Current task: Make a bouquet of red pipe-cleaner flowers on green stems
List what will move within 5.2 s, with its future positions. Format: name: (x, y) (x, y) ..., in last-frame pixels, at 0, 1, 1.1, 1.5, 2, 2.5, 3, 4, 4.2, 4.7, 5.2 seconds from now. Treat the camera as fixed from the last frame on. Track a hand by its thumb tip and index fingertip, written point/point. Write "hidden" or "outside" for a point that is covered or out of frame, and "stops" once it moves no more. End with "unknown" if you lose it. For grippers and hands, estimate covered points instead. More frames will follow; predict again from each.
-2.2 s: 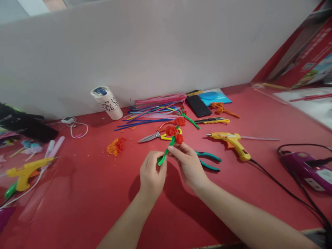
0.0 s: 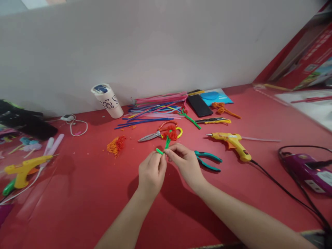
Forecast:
left hand: (163, 156)/(164, 166) (164, 155)/(163, 163) (165, 157)/(166, 163) (164, 153)/(165, 159) (162, 154)/(162, 162) (163, 153)/(167, 159) (162, 155)/(162, 163) (161, 154)/(161, 160) (163, 157)/(164, 161) stops

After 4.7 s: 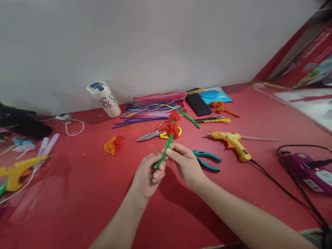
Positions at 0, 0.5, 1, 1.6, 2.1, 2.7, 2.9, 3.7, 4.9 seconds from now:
red pipe-cleaner flowers on green stem: (171, 139) (171, 140) (171, 142) (170, 140) (171, 141) (173, 141) (172, 141) (169, 141) (151, 143)
left hand: (162, 155)/(164, 159) (161, 158)/(164, 162) (161, 154)/(162, 159) (162, 155)/(163, 158) (164, 156)/(164, 158) (163, 152)/(166, 158) (162, 154)/(166, 159) (164, 153)/(165, 159) (157, 148)/(157, 143)

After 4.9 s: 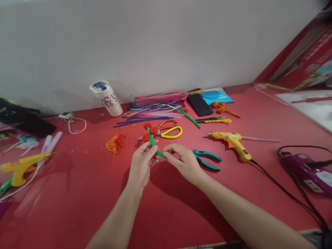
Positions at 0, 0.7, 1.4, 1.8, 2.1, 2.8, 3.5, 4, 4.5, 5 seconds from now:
red pipe-cleaner flowers on green stem: (152, 141) (147, 140) (148, 142) (148, 143) (146, 143) (152, 143) (151, 144) (151, 144) (145, 150) (148, 147)
left hand: (158, 146)/(158, 142) (156, 147)/(152, 146) (156, 147)/(152, 149) (156, 147)/(152, 150) (155, 146)/(151, 148) (161, 149)/(159, 151) (162, 149)/(160, 152) (162, 148)/(160, 157) (161, 150)/(163, 155) (162, 149)/(162, 155)
right hand: (165, 154)/(164, 157) (165, 149)/(167, 152) (164, 154)/(161, 155) (161, 154)/(160, 159) (161, 154)/(161, 156) (165, 152)/(165, 154) (164, 153)/(167, 158) (166, 154)/(167, 161) (166, 151)/(167, 160) (168, 151)/(171, 158)

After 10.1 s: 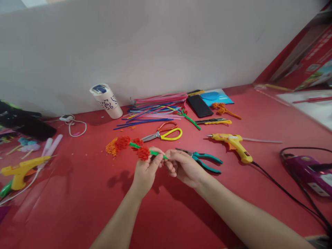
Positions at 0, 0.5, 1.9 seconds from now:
red pipe-cleaner flowers on green stem: (148, 151) (151, 142) (167, 140)
left hand: (161, 154)/(163, 157) (158, 150)/(159, 156) (171, 160)/(171, 163)
right hand: (166, 156)/(168, 160) (163, 157)/(165, 162) (170, 150)/(166, 148)

